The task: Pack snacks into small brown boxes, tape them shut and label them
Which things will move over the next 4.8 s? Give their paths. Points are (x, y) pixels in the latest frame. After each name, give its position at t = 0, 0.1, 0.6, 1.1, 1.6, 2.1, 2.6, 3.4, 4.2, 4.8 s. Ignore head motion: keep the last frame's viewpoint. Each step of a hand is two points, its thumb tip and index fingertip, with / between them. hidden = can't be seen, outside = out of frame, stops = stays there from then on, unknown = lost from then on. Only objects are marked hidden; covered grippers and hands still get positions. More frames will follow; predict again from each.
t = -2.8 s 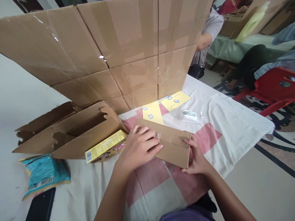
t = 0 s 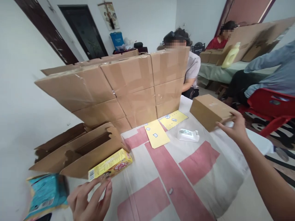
small brown cardboard box: (211, 112) (197, 103) (191, 99) stops
small brown cardboard box: (90, 152) (90, 152) (90, 152) (108, 161) (132, 178) (137, 177) (132, 176) (136, 195) (126, 171) (126, 171)
yellow snack box: (110, 166) (110, 166) (100, 173) (84, 146) (122, 157) (136, 160) (131, 175) stops
left hand: (107, 179)/(106, 181) (99, 185)/(98, 186) (75, 181)/(45, 174) (83, 182)/(84, 180) (96, 211)/(97, 199) (110, 204)/(99, 196) (96, 215)/(96, 181) (113, 194)/(129, 174) (198, 175)/(201, 159) (195, 142)/(190, 130)
right hand: (217, 123)/(229, 109) (199, 113)/(215, 100) (118, 171)/(117, 157) (108, 148)/(116, 133) (132, 156)/(136, 146) (153, 163)/(152, 156) (156, 173)/(144, 167) (159, 209)/(145, 192) (192, 135)/(196, 136) (204, 131)/(203, 131)

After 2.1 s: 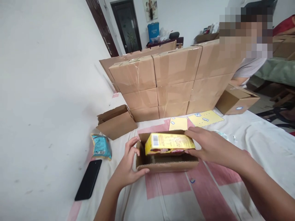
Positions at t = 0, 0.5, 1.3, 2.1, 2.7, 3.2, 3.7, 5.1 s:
small brown cardboard box: (167, 157) (162, 155) (163, 171) (157, 150) stops
yellow snack box: (170, 144) (164, 153) stops
left hand: (148, 167)/(141, 158) (140, 169)/(139, 148) (149, 162)/(163, 152) (237, 174)/(247, 160) (231, 148)/(227, 134) (229, 148)/(228, 134) (230, 145)/(228, 133) (221, 140)/(226, 138)
right hand: (187, 149)/(188, 143) (190, 158)/(178, 150) (190, 185)/(179, 169) (229, 140)/(234, 141) (248, 140)/(246, 140) (242, 142)/(252, 145) (240, 144)/(247, 145) (244, 140)/(252, 145)

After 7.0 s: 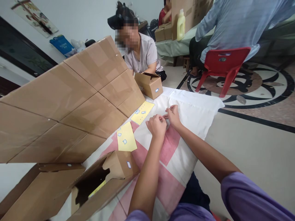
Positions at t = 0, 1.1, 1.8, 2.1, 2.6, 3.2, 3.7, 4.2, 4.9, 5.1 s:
small brown cardboard box: (105, 182) (105, 182) (105, 182) (105, 182) (105, 182) (116, 181) (116, 202) (119, 201) stops
strip of clear tape: (166, 116) (170, 109) hidden hidden hidden (81, 197) (81, 203) (89, 209) (87, 204) (90, 203)
left hand: (161, 119)/(162, 119) (141, 131)/(142, 128) outside unknown
right hand: (166, 108)/(171, 108) (169, 108)/(176, 105) outside/(126, 197) (138, 181)/(141, 165) (149, 154)/(147, 144) (75, 196)/(85, 193) (78, 202)/(84, 205) (84, 206)/(96, 206) (80, 202)/(96, 202) (83, 198)/(98, 202)

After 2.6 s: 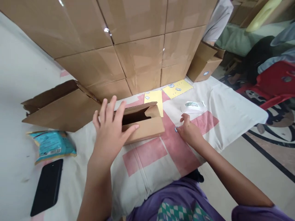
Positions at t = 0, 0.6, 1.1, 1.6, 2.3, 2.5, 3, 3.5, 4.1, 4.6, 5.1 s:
small brown cardboard box: (140, 123) (148, 132) (154, 146) (155, 148) (156, 148) (157, 149) (160, 157) (160, 156) (158, 155) (162, 158) (165, 160)
strip of clear tape: hidden (148, 124) (136, 130) (138, 138) (134, 134) (137, 135) (141, 135) (148, 143) (146, 145) (149, 148) (156, 147)
left hand: (137, 123)/(127, 102) (141, 136)/(137, 123) (142, 140)/(140, 128) (140, 140)/(138, 117) (140, 139)/(139, 118) (139, 142)/(140, 118) (146, 143)/(138, 119) (144, 139)/(140, 119) (145, 141)/(141, 119) (148, 145)/(144, 122) (148, 145)/(145, 124)
right hand: (178, 127)/(180, 118) (145, 120)/(151, 123) (136, 128)/(140, 133) (137, 134)/(146, 139) (131, 129)/(148, 137) (133, 128)/(149, 138) (139, 128)/(154, 134) (151, 139)/(156, 153) (148, 143)/(152, 154) (150, 142)/(157, 151) (155, 145)/(166, 152)

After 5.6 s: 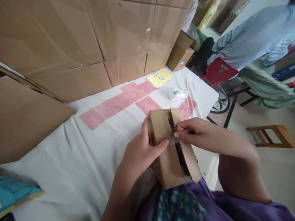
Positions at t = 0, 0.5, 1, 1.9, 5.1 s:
small brown cardboard box: (171, 148) (173, 147) (172, 148) (178, 134) (181, 58)
yellow label sheet: (121, 98) (121, 98) (121, 98) (121, 98) outside
left hand: (166, 139)/(149, 117) (168, 139)/(150, 117) (167, 140)/(150, 117) (171, 146)/(150, 114) outside
right hand: (174, 137)/(189, 141) (180, 139)/(190, 144) (178, 135)/(190, 134) (184, 130)/(174, 106) (155, 103)/(151, 93)

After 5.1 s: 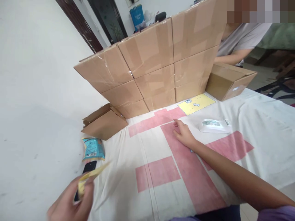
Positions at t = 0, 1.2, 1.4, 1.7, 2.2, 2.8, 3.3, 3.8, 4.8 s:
small brown cardboard box: (104, 122) (104, 122) (104, 122) (104, 122) (104, 122) (122, 138) (138, 139) (139, 143) (141, 139)
teal snack bag: (94, 149) (94, 149) (94, 149) (94, 149) (94, 149) (94, 149) (97, 148) (115, 138) hidden
yellow label sheet: (91, 176) (169, 119) (169, 119) (171, 119) (174, 115) stops
left hand: (95, 174)/(95, 170) (180, 116)/(176, 109) (180, 115)/(177, 108) (180, 113)/(177, 107) (148, 115)/(143, 107) (104, 152)/(112, 150) (94, 147)/(91, 149) (80, 139)/(87, 136) (124, 140)/(112, 128)
right hand: (175, 131)/(172, 121) (182, 124)/(182, 119) (182, 123)/(183, 119) (184, 122)/(185, 118) (183, 122)/(183, 119) (142, 149)/(137, 118) (148, 152)/(148, 125) (148, 155)/(147, 127) (158, 140)/(156, 118)

